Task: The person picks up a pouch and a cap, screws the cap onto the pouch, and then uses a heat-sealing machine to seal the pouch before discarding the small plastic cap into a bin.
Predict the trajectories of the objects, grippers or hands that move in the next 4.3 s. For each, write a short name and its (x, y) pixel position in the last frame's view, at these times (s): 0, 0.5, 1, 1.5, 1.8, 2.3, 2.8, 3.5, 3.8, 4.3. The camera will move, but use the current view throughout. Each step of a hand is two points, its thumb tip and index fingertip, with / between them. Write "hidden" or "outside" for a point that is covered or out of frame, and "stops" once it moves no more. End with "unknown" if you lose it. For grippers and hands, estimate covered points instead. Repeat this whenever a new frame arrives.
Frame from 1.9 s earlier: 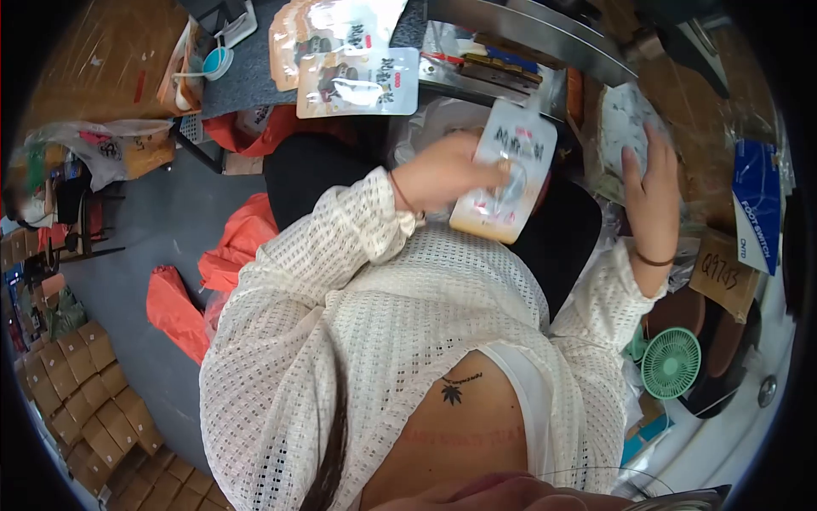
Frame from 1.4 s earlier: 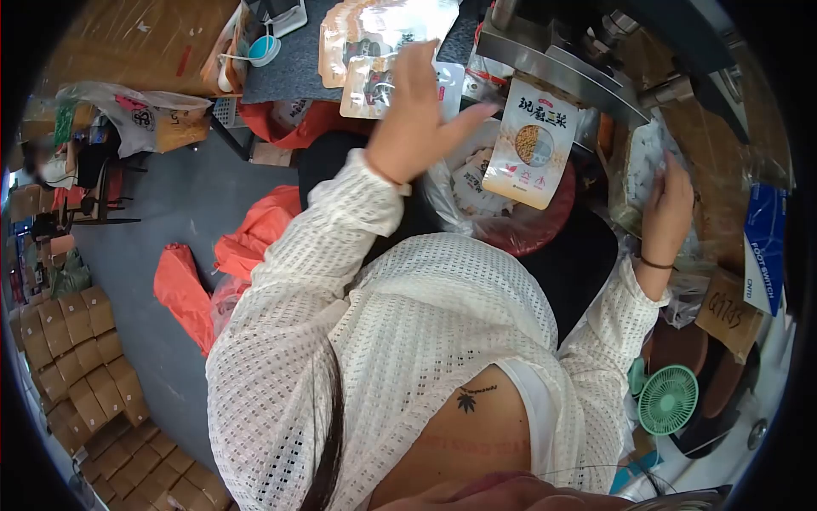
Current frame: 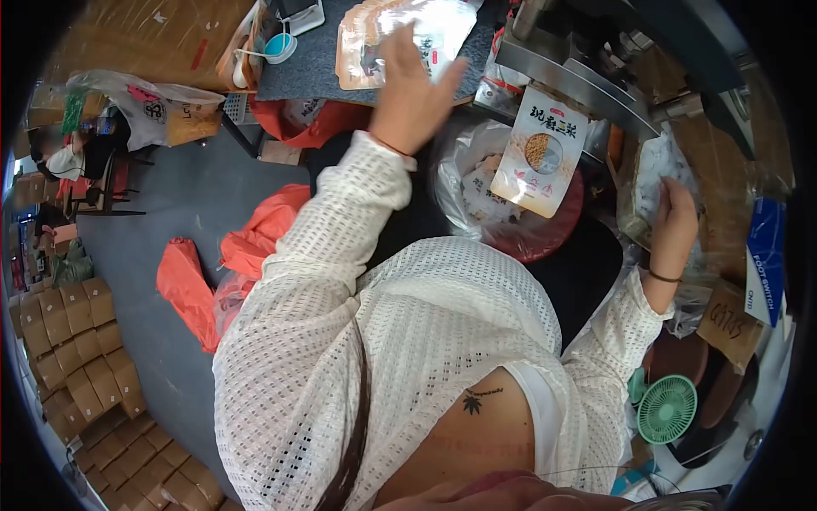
printed soy milk pouch: hidden (500, 141) (556, 237) (541, 155) (540, 151) (540, 151) hidden hidden hidden hidden
printed soy milk pouch: hidden (416, 81) (416, 81) (416, 81) (427, 96) (548, 179) (547, 175) (542, 152) (542, 152) hidden
printed soy milk pouch: hidden hidden hidden hidden hidden hidden hidden (468, 104) (548, 172) (562, 201)
white plastic spout cap: hidden hidden hidden (665, 190) (650, 201) (587, 162) (576, 112) hidden hidden hidden
white plastic spout cap: hidden hidden hidden hidden hidden hidden hidden hidden (598, 150) (603, 169)
left hand: (462, 65)/(413, 25) (504, 159)/(494, 156) (559, 239)/(562, 240) (551, 147)/(556, 144) (444, 124)/(448, 87) (533, 197)/(534, 190) (558, 171)/(564, 168) (455, 118)/(462, 104) (535, 173)/(535, 171) (550, 212)/(551, 211)
right hand: (662, 187)/(669, 179) (665, 183)/(664, 175) (616, 203)/(611, 188) (667, 188)/(660, 172) (654, 194)/(644, 184) (591, 166)/(595, 160) (684, 175)/(685, 177) (635, 181)/(635, 171) (601, 162)/(602, 150) (607, 176)/(608, 162)

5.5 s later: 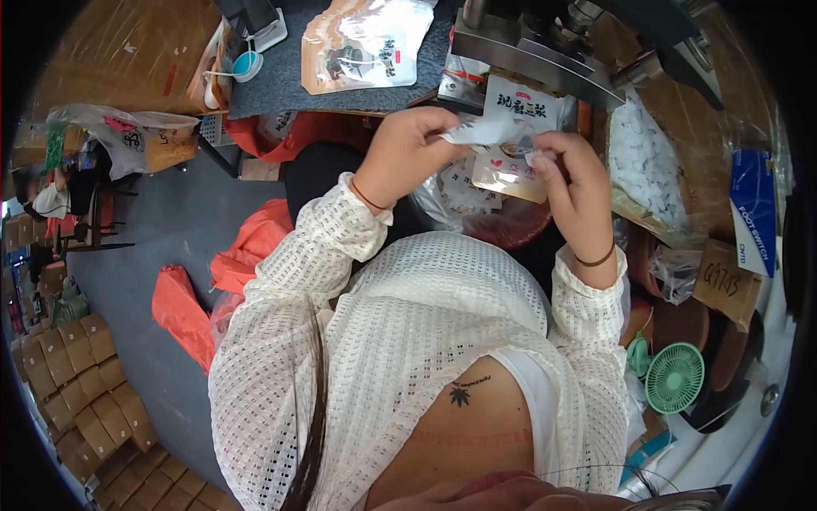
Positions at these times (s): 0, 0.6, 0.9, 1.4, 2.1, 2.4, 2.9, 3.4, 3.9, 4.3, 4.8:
printed soy milk pouch: (485, 130) (519, 182) (508, 138) (507, 135) hidden hidden hidden hidden hidden hidden hidden
printed soy milk pouch: (360, 61) (360, 61) (360, 61) (410, 93) (548, 174) (548, 212) (513, 137) (512, 136) hidden hidden hidden
printed soy milk pouch: hidden hidden hidden hidden hidden hidden hidden (450, 111) (525, 205) (511, 134) (511, 137)
printed soy milk pouch: hidden hidden hidden hidden hidden hidden hidden (371, 69) (371, 69) (371, 69) (405, 108)
white plastic spout cap: (535, 157) (553, 119) hidden hidden hidden hidden hidden hidden hidden hidden hidden
white plastic spout cap: hidden hidden hidden hidden hidden hidden hidden (590, 156) (571, 149) hidden hidden
white plastic spout cap: hidden hidden hidden hidden hidden hidden hidden hidden hidden (621, 171) (595, 158)
left hand: (466, 146)/(467, 137) (524, 180)/(529, 178) (514, 119)/(519, 115) (385, 109)/(404, 89) (528, 191)/(521, 187) (546, 213)/(551, 213) (507, 126)/(497, 108) (434, 123)/(438, 120) (526, 212)/(529, 209) (518, 134)/(527, 129) (404, 122)/(405, 103)
right hand: (545, 153)/(543, 143) (644, 157)/(658, 138) (622, 156)/(631, 135) (643, 144)/(652, 137) (590, 156)/(589, 149) (608, 156)/(605, 145) (649, 152)/(653, 143) (601, 155)/(595, 145) (575, 158)/(573, 136) (605, 170)/(613, 155) (595, 172)/(593, 158)

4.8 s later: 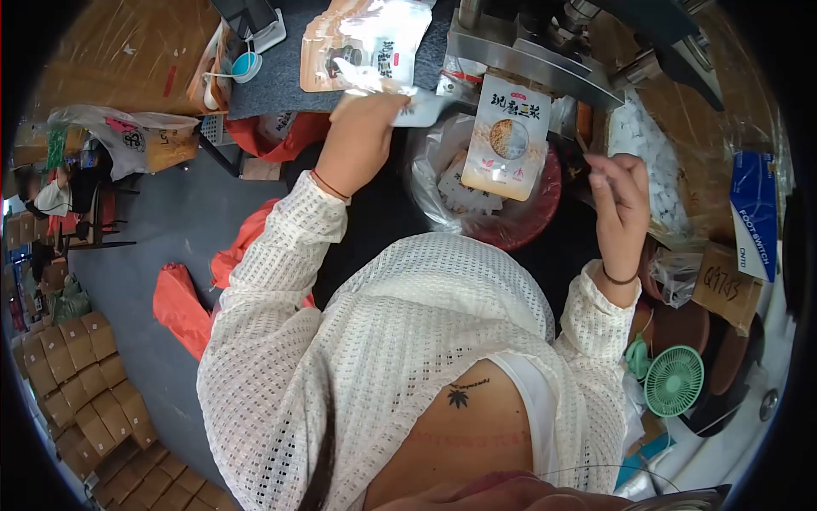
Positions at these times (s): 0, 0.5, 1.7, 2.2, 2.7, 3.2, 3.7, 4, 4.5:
printed soy milk pouch: (402, 109) (522, 198) (511, 139) hidden hidden hidden hidden hidden hidden
printed soy milk pouch: hidden (360, 61) (446, 117) (530, 206) (532, 217) (503, 137) (510, 133) (510, 133) hidden
printed soy milk pouch: hidden hidden hidden hidden hidden hidden (408, 113) (491, 155) (523, 213)
white plastic spout cap: (593, 159) (563, 145) hidden hidden hidden hidden hidden hidden hidden
white plastic spout cap: hidden hidden hidden hidden hidden hidden hidden (549, 158) (567, 155)
left hand: (401, 123)/(402, 104) (524, 192)/(527, 196) (429, 132)/(431, 126) (527, 198)/(531, 201) (535, 219)/(537, 221) (515, 131)/(521, 127) (402, 125)/(407, 93) (486, 170)/(479, 161) (531, 213)/(533, 214)
right hand: (593, 174)/(591, 159) (569, 145)/(565, 143) (646, 172)/(643, 154) (570, 155)/(569, 157) (581, 160)/(573, 153) (620, 159)/(626, 149) (635, 166)/(628, 159) (549, 161)/(555, 140) (589, 151)/(584, 142)

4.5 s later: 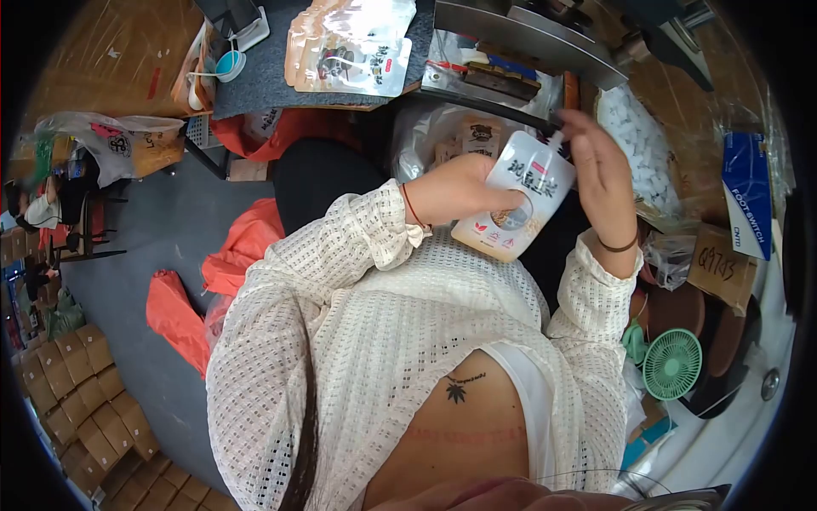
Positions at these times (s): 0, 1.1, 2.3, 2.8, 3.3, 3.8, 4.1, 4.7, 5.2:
printed soy milk pouch: (514, 198) (516, 120) hidden hidden hidden hidden hidden hidden hidden
printed soy milk pouch: (352, 64) (490, 138) (467, 175) (467, 175) (467, 175) hidden hidden hidden hidden
printed soy milk pouch: hidden hidden (385, 88) (322, 35) (368, 70) (534, 160) (522, 188) (510, 117) (510, 117)
printed soy milk pouch: hidden hidden hidden hidden hidden (365, 75) (365, 75) (358, 75) (488, 147)
white plastic spout cap: hidden hidden hidden (586, 143) (513, 167) (555, 128) (551, 131) hidden hidden
white plastic spout cap: hidden hidden hidden hidden hidden hidden hidden (578, 160) (535, 126)
left hand: (522, 199)/(525, 200) (471, 156)/(473, 147) (384, 101)/(392, 89) (333, 43)/(330, 39) (362, 80)/(368, 58) (498, 172)/(496, 172) (515, 196)/(522, 193) (408, 86)/(372, 31) (472, 165)/(471, 158)
right hand: (579, 135)/(573, 125) (544, 126)/(541, 116) (632, 128)/(638, 124) (593, 136)/(588, 137) (523, 161)/(519, 151) (559, 128)/(558, 119) (595, 150)/(588, 135) (579, 169)/(578, 149) (543, 136)/(541, 122)

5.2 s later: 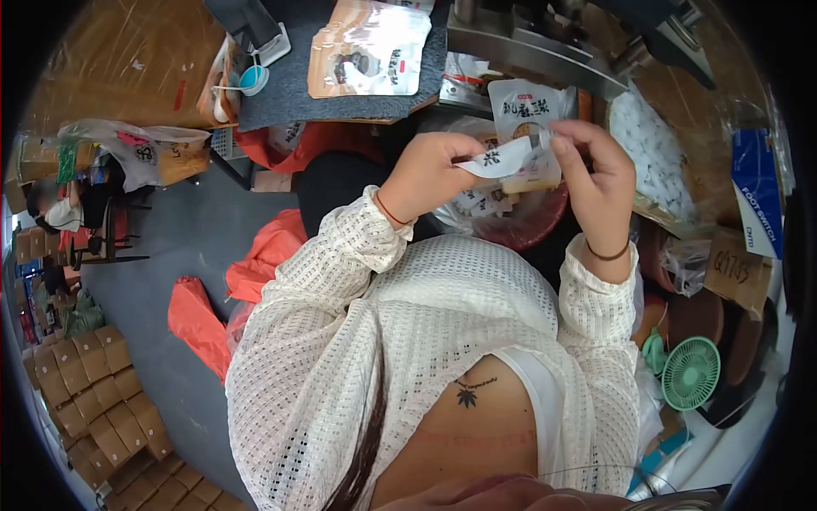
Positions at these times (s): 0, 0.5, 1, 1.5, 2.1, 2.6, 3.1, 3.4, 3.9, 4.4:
printed soy milk pouch: (503, 157) (526, 194) (509, 133) (509, 133) (509, 133) (509, 133) hidden hidden hidden hidden
printed soy milk pouch: hidden hidden hidden (380, 63) (412, 101) (472, 142) (542, 195) (540, 208) (513, 134) (511, 136)
printed soy milk pouch: hidden hidden hidden hidden hidden (363, 70) (363, 70) (363, 70) (363, 70) (407, 110)
white plastic spout cap: hidden hidden hidden hidden hidden hidden (594, 152) (577, 153) hidden hidden
left hand: (489, 175)/(488, 168) (530, 199)/(540, 196) (416, 68)/(389, 23) (386, 64)/(348, 32) (391, 124)/(409, 103) (466, 164)/(463, 160) (531, 206)/(532, 205) (540, 210)/(548, 211) (517, 130)/(521, 124) (396, 125)/(404, 95)
right hand: (554, 145)/(551, 131) (616, 154)/(614, 135) (641, 167)/(658, 145) (631, 147)/(638, 130) (631, 140)/(624, 124) (651, 151)/(650, 137) (599, 155)/(597, 148) (578, 159)/(574, 143) (640, 138)/(644, 126) (658, 139)/(659, 129)

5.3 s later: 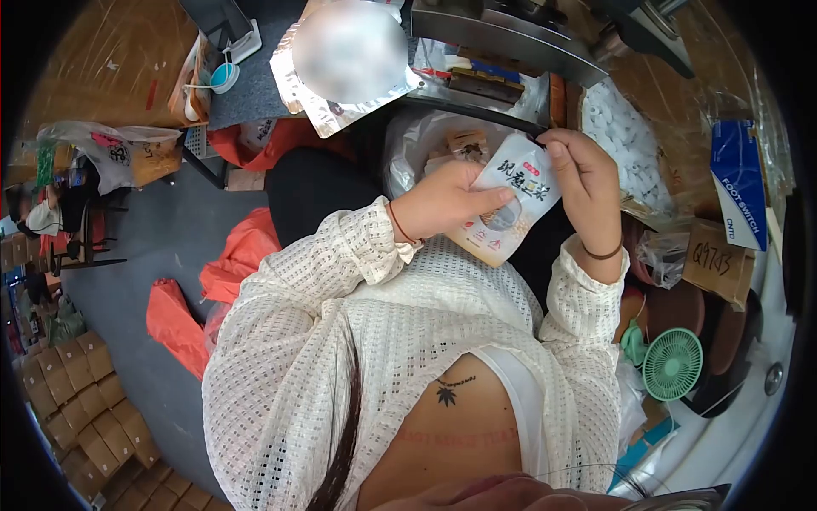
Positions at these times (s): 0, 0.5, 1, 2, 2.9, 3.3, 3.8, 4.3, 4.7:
printed soy milk pouch: (506, 199) (508, 208) (485, 129) hidden hidden hidden hidden hidden hidden
printed soy milk pouch: (360, 92) (360, 92) (360, 92) (485, 167) (507, 207) (478, 124) (475, 122) (475, 122) hidden
printed soy milk pouch: hidden hidden hidden (331, 70) (331, 70) (331, 70) (362, 97) (403, 102) (489, 176)
left hand: (510, 199)/(516, 202) (513, 212)/(519, 208) (491, 124)/(500, 119) (475, 187)/(475, 178) (510, 211)/(516, 211) (488, 120)/(500, 117) (373, 118)/(381, 85) (392, 130)/(403, 113) (482, 174)/(485, 175)
right hand: (553, 144)/(550, 143) (552, 148)/(546, 150) (590, 141)/(597, 129) (531, 158)/(531, 138) (578, 144)/(578, 135) (596, 136)/(603, 115) (624, 127)/(620, 105) (627, 133)/(634, 122) (630, 141)/(628, 124)

